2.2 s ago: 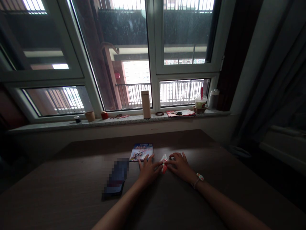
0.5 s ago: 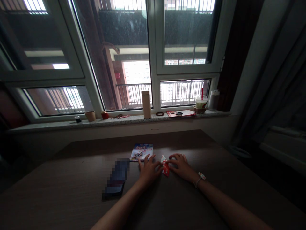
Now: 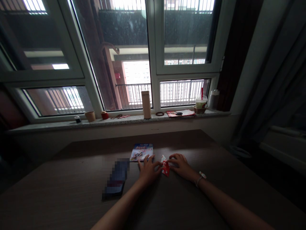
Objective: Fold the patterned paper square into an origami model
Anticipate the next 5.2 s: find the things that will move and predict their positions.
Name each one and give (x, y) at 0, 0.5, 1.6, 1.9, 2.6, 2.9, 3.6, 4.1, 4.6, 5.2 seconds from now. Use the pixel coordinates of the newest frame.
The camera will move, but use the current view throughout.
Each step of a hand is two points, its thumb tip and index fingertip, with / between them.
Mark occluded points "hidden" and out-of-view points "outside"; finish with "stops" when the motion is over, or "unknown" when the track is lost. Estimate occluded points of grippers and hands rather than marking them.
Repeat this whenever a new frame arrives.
right hand: (169, 166)/(166, 163) (170, 162)/(169, 163) (171, 171)/(169, 170) (170, 171)/(169, 170) (169, 165)/(169, 166) (170, 163)/(169, 165) (169, 163)/(169, 164) (172, 167)/(170, 167) (173, 166)/(170, 166) (170, 165)/(167, 166)

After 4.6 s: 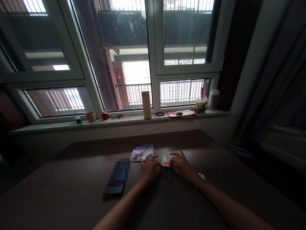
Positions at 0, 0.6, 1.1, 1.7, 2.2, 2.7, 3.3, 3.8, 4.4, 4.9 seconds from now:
left hand: (160, 169)/(163, 167) (160, 168)/(162, 167) (162, 164)/(162, 164) (162, 164)/(162, 162) (163, 164)/(163, 164) (162, 165)/(162, 161) (163, 165)/(163, 162) (163, 166)/(163, 162) (162, 160)/(162, 164) (162, 165)/(162, 164)
right hand: (173, 166)/(170, 167) (171, 165)/(168, 166) (168, 163)/(168, 163) (168, 162)/(168, 161) (168, 163)/(168, 161) (169, 164)/(167, 160) (167, 164)/(167, 161) stops

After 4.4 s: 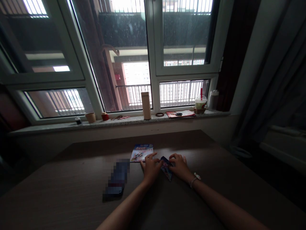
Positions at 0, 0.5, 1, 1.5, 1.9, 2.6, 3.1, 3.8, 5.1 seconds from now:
left hand: (161, 161)/(162, 164) (162, 165)/(162, 165) (161, 165)/(161, 161) (162, 167)/(161, 161) (161, 165)/(161, 162) (161, 164)/(161, 165) (161, 164)/(161, 165) (164, 169)/(161, 166) (167, 175)/(161, 163)

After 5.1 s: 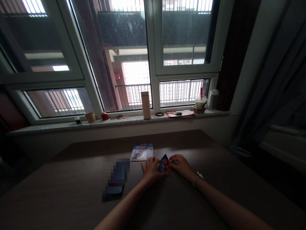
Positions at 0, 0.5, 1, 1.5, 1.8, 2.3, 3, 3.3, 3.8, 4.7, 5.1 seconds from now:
red, white and blue folded origami paper: (164, 165) (165, 166) (165, 165) (164, 165) (166, 165) (167, 167) (168, 168) (168, 169) stops
left hand: (167, 175)/(161, 163) (167, 175)/(162, 164) (167, 174)/(162, 164) (167, 173)/(162, 163) (166, 169)/(162, 165) (163, 164)/(162, 167) stops

